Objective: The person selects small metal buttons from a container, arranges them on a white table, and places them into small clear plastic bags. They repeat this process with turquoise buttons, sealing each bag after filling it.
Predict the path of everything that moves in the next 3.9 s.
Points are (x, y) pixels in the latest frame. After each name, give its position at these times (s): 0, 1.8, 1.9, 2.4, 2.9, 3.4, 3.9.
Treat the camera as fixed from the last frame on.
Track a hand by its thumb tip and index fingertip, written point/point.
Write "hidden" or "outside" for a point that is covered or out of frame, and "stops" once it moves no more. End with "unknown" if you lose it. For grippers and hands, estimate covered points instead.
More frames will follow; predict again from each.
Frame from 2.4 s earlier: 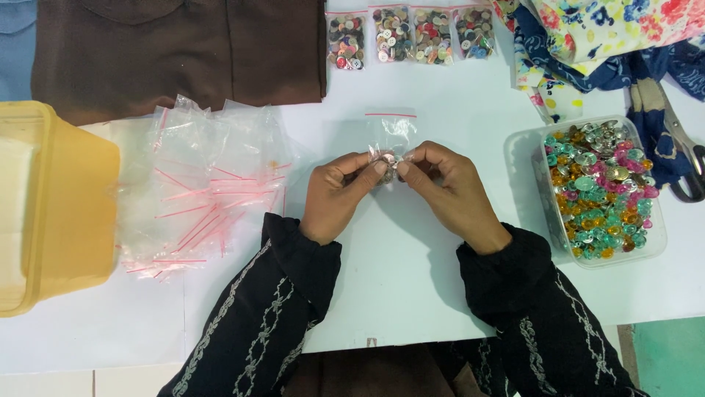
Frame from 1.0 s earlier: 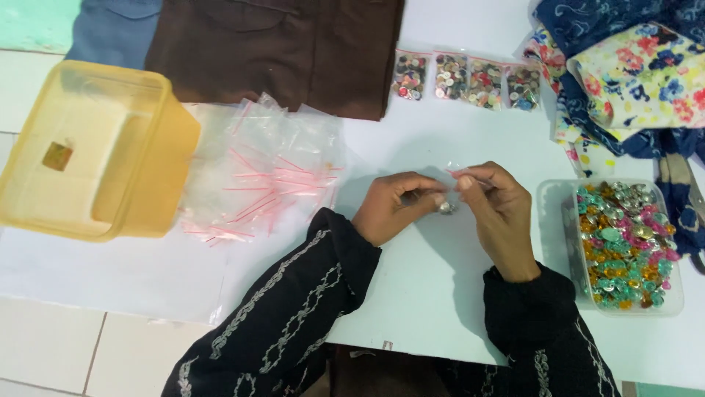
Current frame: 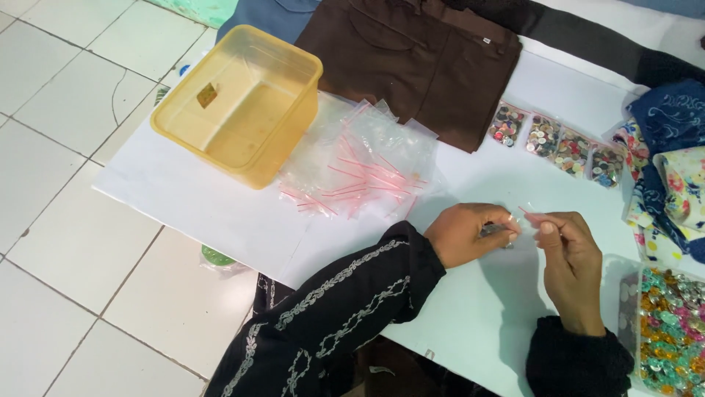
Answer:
left hand: (512, 235)/(516, 233) (259, 137)/(250, 144) (370, 157)/(370, 133) (673, 356)/outside (694, 352)/outside outside outside
right hand: (547, 223)/(528, 217) (430, 233)/(430, 207) (501, 251)/(508, 227) outside outside outside outside

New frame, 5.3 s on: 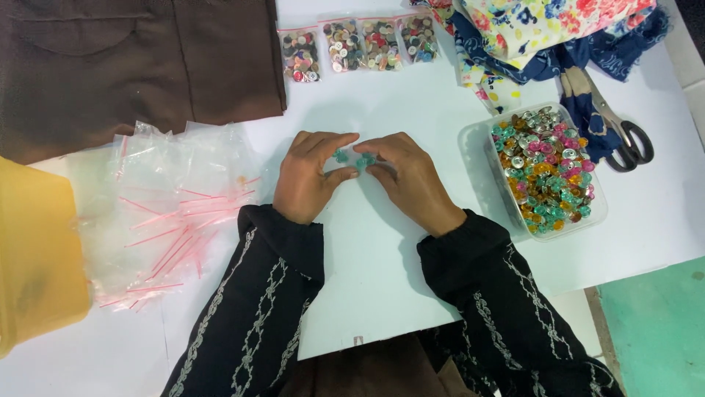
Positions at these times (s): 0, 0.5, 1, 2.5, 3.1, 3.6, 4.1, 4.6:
small bunch of turquoise buttons: (355, 160) (364, 163) (389, 162) (387, 165) (349, 159) stops
left hand: (354, 167)/(356, 136) (366, 171)/(367, 134) (518, 185)/(538, 166) (398, 164)/(400, 154) (343, 171)/(335, 139) (346, 167)/(346, 145) (343, 166)/(339, 142) (341, 167)/(339, 149)
right hand: (370, 165)/(359, 148) (380, 172)/(370, 159) (581, 196)/(587, 179) (438, 187)/(432, 182) (365, 166)/(358, 146) (361, 164)/(355, 154) (371, 155)/(367, 142) (376, 158)/(369, 150)

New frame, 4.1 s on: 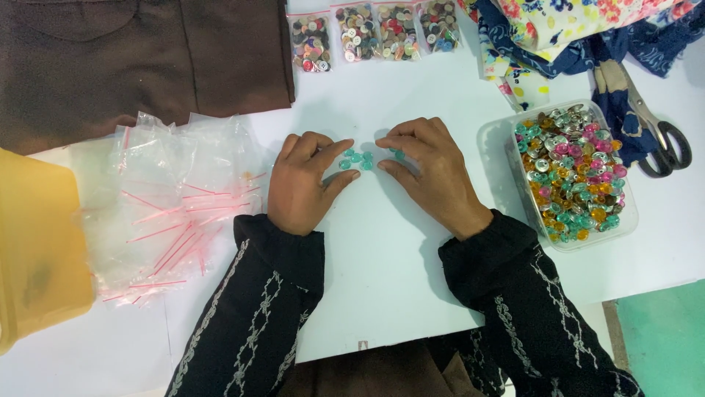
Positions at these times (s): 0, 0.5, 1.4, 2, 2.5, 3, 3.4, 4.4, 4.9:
small bunch of turquoise buttons: (362, 160) (359, 162) (361, 163) (366, 162) (367, 159) (361, 163) (353, 167) (376, 160) (377, 159)
left hand: (354, 167)/(350, 142) (352, 168)/(350, 149) (352, 168)/(351, 149) (352, 168)/(351, 148) (350, 166)/(345, 148) (350, 165)/(346, 154) (350, 168)/(343, 159) (353, 167)/(349, 161) (356, 168)/(356, 162)
right hand: (384, 157)/(380, 143) (389, 160)/(382, 150) (372, 166)/(366, 157) (391, 165)/(386, 155) (394, 158)/(388, 146) (370, 168)/(361, 158) (363, 165)/(356, 161) (389, 161)/(386, 147) (399, 157)/(384, 143)

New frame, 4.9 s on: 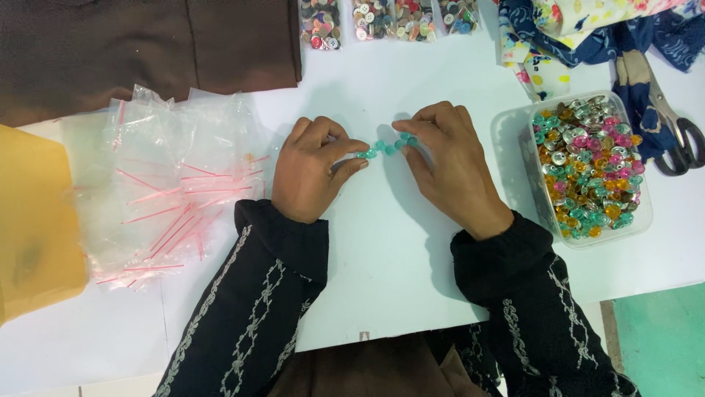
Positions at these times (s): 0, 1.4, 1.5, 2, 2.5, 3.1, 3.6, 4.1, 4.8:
small bunch of turquoise buttons: (387, 147) (363, 159) (363, 159) (359, 162) (359, 160) (360, 162) (358, 160) (357, 163) (350, 162)
left hand: (365, 155)/(365, 149) (367, 169)/(365, 141) (366, 170)/(365, 142) (365, 171)/(364, 143) (366, 171)/(364, 144) (387, 192)/(377, 107) (376, 167)/(362, 124) (365, 170)/(357, 155) (349, 168)/(354, 156)
right hand: (410, 145)/(395, 130) (397, 148)/(387, 137) (387, 153)/(379, 144) (395, 147)/(389, 143) (378, 164)/(374, 160) (389, 151)/(385, 146) (374, 162)/(365, 153) (384, 155)/(379, 144) (390, 155)/(384, 152)

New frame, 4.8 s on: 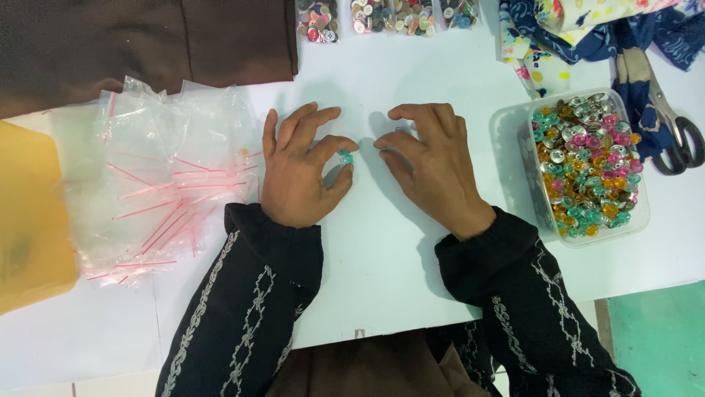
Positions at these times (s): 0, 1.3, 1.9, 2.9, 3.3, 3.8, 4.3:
small bunch of turquoise buttons: (348, 158) (386, 145) (383, 149) (375, 147) stops
empty clear zip bag with red seal: hidden hidden hidden hidden hidden (154, 193) (134, 204)
left hand: (346, 164)/(352, 151) (343, 153)/(349, 146) (356, 154)/(357, 143) (359, 165)/(358, 140) (205, 188)/(165, 152) (133, 196)/(110, 160) (109, 218)/(31, 174)
right hand: (388, 151)/(383, 148) (395, 151)/(388, 129) (396, 152)/(383, 133) (386, 146)/(377, 130) (280, 186)/(264, 160) (162, 193)/(136, 181) (150, 189)/(139, 188)

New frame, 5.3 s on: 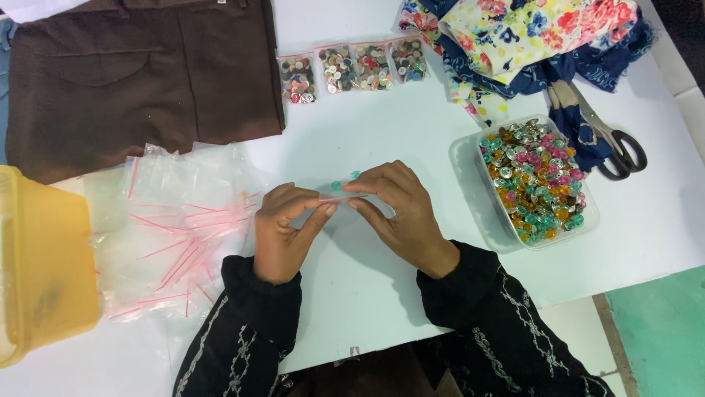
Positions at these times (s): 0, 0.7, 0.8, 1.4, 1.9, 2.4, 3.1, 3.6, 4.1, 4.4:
empty clear zip bag with red seal: (336, 195) (329, 203) (331, 204) (333, 209) (332, 217) (328, 210) (325, 211) (324, 204) (303, 188) (311, 192)
left hand: (335, 206)/(332, 206) (338, 212)/(331, 205) (338, 209)/(334, 205) (341, 215)/(327, 215) (342, 217)/(322, 217) (353, 233)/(331, 183) (348, 217)/(333, 183) (337, 203)/(327, 180) (324, 198)/(302, 166) (332, 203)/(311, 166)
right hand: (349, 196)/(343, 184) (344, 201)/(331, 196) (344, 201)/(332, 196) (343, 206)/(336, 207) (339, 213)/(339, 214) (348, 213)/(341, 222) (339, 222)/(328, 206) (329, 232)/(318, 200) (368, 188)/(354, 164) (367, 188)/(355, 179)

